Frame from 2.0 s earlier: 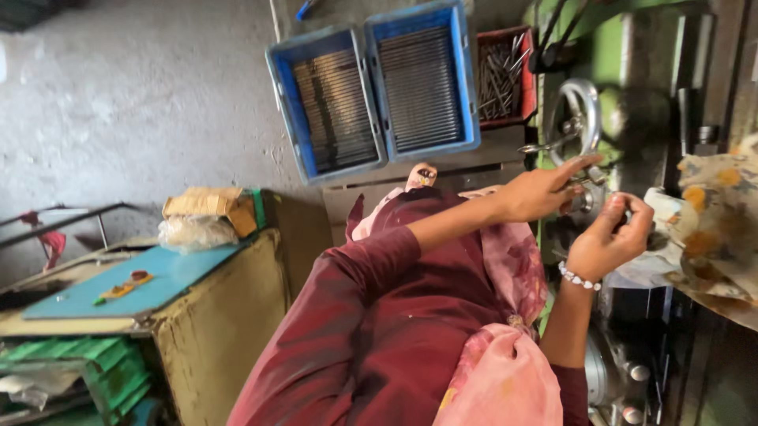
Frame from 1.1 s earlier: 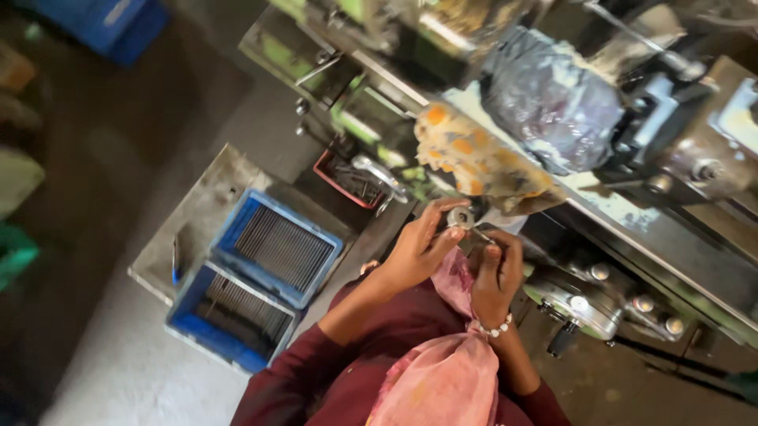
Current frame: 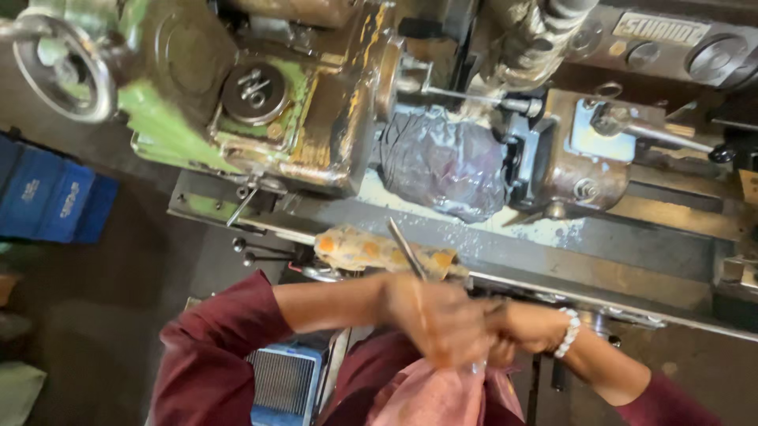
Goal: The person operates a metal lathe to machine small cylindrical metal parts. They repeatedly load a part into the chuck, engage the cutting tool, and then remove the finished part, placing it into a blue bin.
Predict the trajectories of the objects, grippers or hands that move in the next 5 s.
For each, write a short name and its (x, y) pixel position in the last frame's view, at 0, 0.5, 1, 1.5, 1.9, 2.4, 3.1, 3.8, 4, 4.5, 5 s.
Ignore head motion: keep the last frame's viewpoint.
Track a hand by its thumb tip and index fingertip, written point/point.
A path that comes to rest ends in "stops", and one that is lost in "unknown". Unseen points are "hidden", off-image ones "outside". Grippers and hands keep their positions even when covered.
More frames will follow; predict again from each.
metal lever with black knob: (666, 135) (645, 138) (637, 130) (639, 128) (642, 125) (636, 119) (638, 108) (659, 154) stops
thin steel rod: (406, 248) (452, 144) (460, 125) (453, 100) (458, 86) (463, 74) (460, 74) (461, 109) stops
thin steel rod: (462, 95) (462, 95) (464, 75) (462, 76) (461, 77) (432, 76) (432, 77) (397, 103) (320, 172) (223, 357) (258, 365)
ring-shaped metal drive clamp: hidden hidden hidden (425, 90) (420, 75) (417, 70) (413, 70) (423, 97) stops
ring-shaped metal drive clamp: (426, 83) (426, 83) (428, 75) (414, 86) (406, 92) (397, 99) (393, 100) (395, 79) (335, 160) (237, 344) (275, 352)
left hand: (491, 335)/(468, 325) (449, 109)/(451, 112) (441, 83)/(444, 80) (429, 82)/(429, 87) (427, 77)/(426, 74) (424, 68)/(425, 68) (419, 67)/(421, 64) (407, 139)/(407, 138) (347, 174)/(332, 155) (271, 312)/(267, 323) (309, 314)/(307, 331)
right hand: (474, 332)/(470, 331) (678, 146)/(706, 145) (679, 149)/(695, 153) (683, 144)/(698, 147) (680, 141)/(699, 143) (663, 144)/(682, 151) (673, 130)/(686, 128) (638, 305)/(643, 311) (579, 297)/(588, 299) (457, 311)/(459, 299) (332, 309)/(325, 322)

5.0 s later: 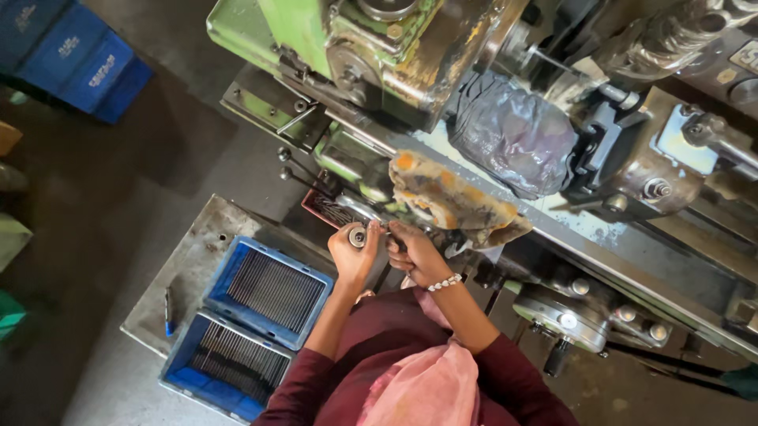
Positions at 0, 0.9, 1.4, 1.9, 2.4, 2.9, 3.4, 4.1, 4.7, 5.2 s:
thin steel rod: (358, 238) (315, 244) (371, 268) (277, 257) hidden hidden hidden hidden hidden hidden
thin steel rod: hidden hidden hidden hidden hidden hidden hidden hidden (258, 354) (380, 260)
ring-shaped metal drive clamp: (360, 237) (367, 267) (396, 249) (425, 265) (451, 279) (473, 292) (476, 291) (476, 294) (457, 297) (407, 248)
left hand: (373, 220)/(366, 237) (370, 256)/(363, 263) (367, 268)/(376, 278) (276, 265)/(276, 258) (300, 267)/(270, 261) (297, 353)/(279, 335) (302, 343)/(290, 327) (285, 353)/(284, 345) (263, 364)/(259, 352) (378, 263)/(387, 250)
right hand: (394, 221)/(385, 232) (373, 263)/(385, 285) (388, 247)/(388, 243) (479, 288)/(483, 286) (480, 300)/(481, 292) (479, 294)/(480, 290) (478, 292)/(481, 289) (484, 296)/(485, 292) (462, 295)/(464, 293) (424, 252)/(426, 252)

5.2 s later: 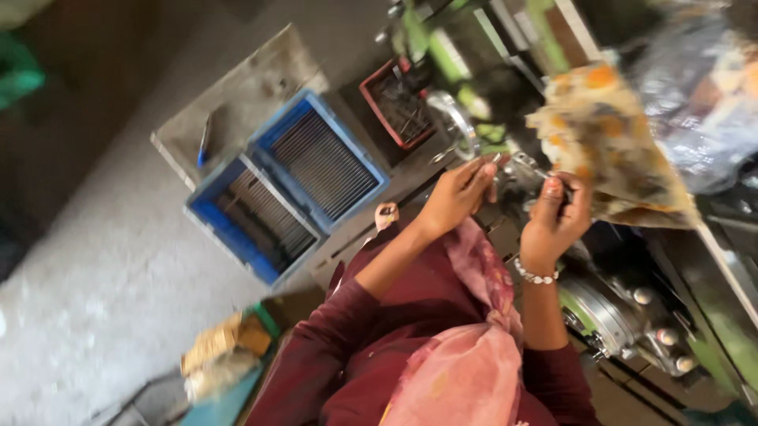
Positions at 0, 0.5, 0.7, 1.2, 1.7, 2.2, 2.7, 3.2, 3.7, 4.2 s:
thin steel rod: (488, 166) (540, 188) (567, 200) (657, 239) (717, 184) (743, 90) (753, 52) (748, 40) (754, 12) outside
ring-shaped metal drive clamp: (528, 166) (580, 195) (585, 205) (639, 232) hidden hidden hidden hidden outside outside
left hand: (488, 169)/(500, 158) (577, 191)/(581, 192) (586, 186)/(583, 201) (648, 260)/(670, 214) (754, 306)/(705, 306) outside outside outside outside outside
right hand: (550, 179)/(549, 179) (594, 220)/(606, 217) (588, 224)/(603, 221) (665, 256)/(642, 240) (551, 280)/(541, 282) outside outside outside outside outside

